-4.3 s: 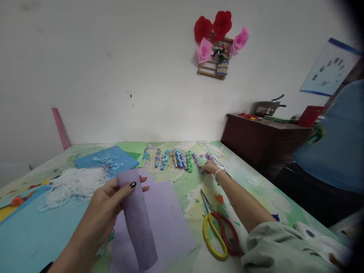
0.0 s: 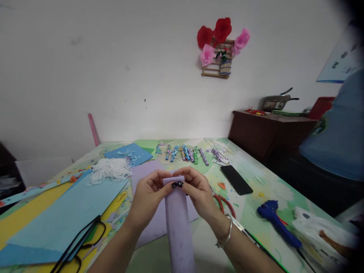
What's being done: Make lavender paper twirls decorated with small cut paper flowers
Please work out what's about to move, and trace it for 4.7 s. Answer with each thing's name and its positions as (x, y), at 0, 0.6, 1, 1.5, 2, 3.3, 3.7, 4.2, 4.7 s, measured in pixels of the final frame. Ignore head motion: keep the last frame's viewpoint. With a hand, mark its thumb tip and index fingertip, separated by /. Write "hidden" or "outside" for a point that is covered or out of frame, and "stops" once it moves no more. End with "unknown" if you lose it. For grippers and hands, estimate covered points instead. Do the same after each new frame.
lavender paper strip: (179, 226) (184, 227) (191, 233) (180, 220) (192, 201) hidden outside outside outside
left hand: (177, 182)/(174, 177) (180, 186)/(171, 188) (181, 187)/(177, 193) (175, 189)/(172, 196) (153, 176)/(154, 181) unknown
right hand: (178, 184)/(177, 176) (179, 181)/(177, 184) (183, 185)/(181, 189) (182, 190)/(179, 194) (200, 177)/(197, 185) outside/(273, 272) outside unknown

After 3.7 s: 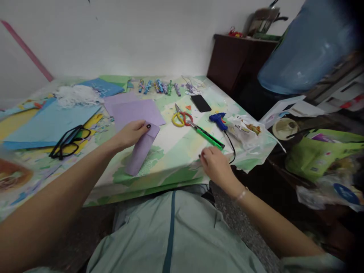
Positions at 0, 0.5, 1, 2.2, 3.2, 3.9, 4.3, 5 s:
lavender paper strip: (142, 149) (147, 145) (149, 146) (167, 140) (171, 145) stops
green-handled craft knife: (208, 136) (208, 136) (208, 136) (198, 164) (196, 168) (195, 174) (196, 176) (196, 171)
left hand: (150, 127)/(144, 133) (156, 125)/(152, 131) (166, 129)/(162, 135) (166, 148)/(170, 142) (166, 155)/(175, 151) (166, 150)/(172, 147) (165, 150)/(172, 147) (166, 152)/(173, 151)
right hand: (203, 159)/(204, 159) (192, 192)/(202, 201) (204, 153)/(203, 153) (204, 171)/(199, 161) (201, 178)/(196, 165) (202, 185)/(196, 171) (205, 185)/(199, 173) (203, 181)/(198, 169)

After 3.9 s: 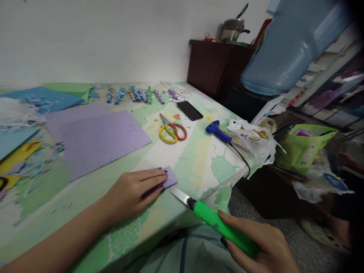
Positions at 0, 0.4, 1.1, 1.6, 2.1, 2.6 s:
green-handled craft knife: (213, 218) (216, 222) (213, 212) (209, 207) (202, 199) (197, 187)
right hand: (230, 239)/(218, 218) (237, 239)/(224, 221) (230, 231)/(219, 211) (222, 224)/(213, 204) (215, 216)/(205, 197) (208, 205)/(201, 187)

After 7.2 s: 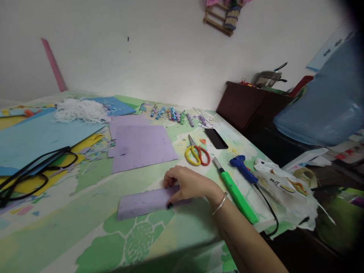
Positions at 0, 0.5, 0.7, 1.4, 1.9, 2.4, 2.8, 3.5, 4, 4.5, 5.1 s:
lavender paper strip: (154, 201) (157, 200) (161, 197) (160, 170) (161, 176) (161, 177) (157, 178) (154, 180) (156, 178) stops
right hand: (169, 207)/(167, 190) (171, 201)/(166, 191) (172, 190)/(166, 187) (176, 173)/(172, 180) (177, 175)/(171, 178) (176, 180)/(170, 182) (166, 181)/(161, 184) (164, 185)/(158, 187) (167, 183)/(160, 186) (166, 179)/(162, 182) (175, 178)/(171, 178)

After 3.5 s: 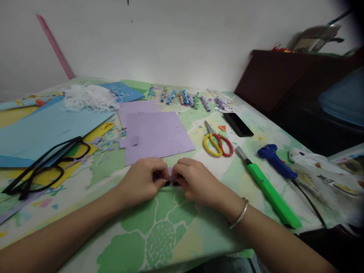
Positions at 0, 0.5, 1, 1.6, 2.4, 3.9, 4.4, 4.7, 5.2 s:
lavender paper strip: (170, 174) (171, 171) (170, 171) (172, 170) (173, 164) (176, 164) (171, 161) (171, 160) (168, 196)
left hand: (161, 178)/(166, 183) (163, 176)/(163, 185) (160, 172)/(159, 179) (153, 174)/(153, 177) (166, 168)/(168, 170) (160, 166)/(155, 165) (151, 162)/(148, 164) (162, 155)/(160, 152) (151, 158)/(155, 167)
right hand: (181, 179)/(175, 182) (184, 177)/(176, 179) (182, 172)/(178, 175) (193, 171)/(188, 171) (180, 169)/(176, 167) (199, 165)/(190, 162) (192, 168)/(191, 163) (195, 166)/(190, 164) (189, 174)/(168, 169)

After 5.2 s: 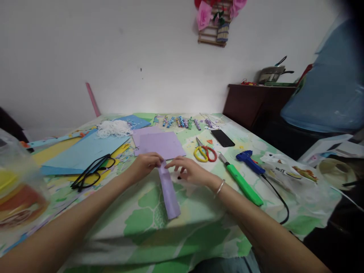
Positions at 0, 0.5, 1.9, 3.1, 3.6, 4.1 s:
lavender paper strip: (168, 190) (169, 172) (171, 173) (166, 172) stops
left hand: (156, 163)/(159, 169) (166, 168)/(167, 170) (167, 175)/(168, 181) (153, 176)/(153, 180) (152, 173)/(150, 178) (145, 175)/(145, 179)
right hand: (182, 172)/(168, 169) (175, 173)/(173, 176) (176, 178)/(173, 178) (183, 172)/(179, 174) (184, 172)/(180, 174) (184, 172)/(186, 173)

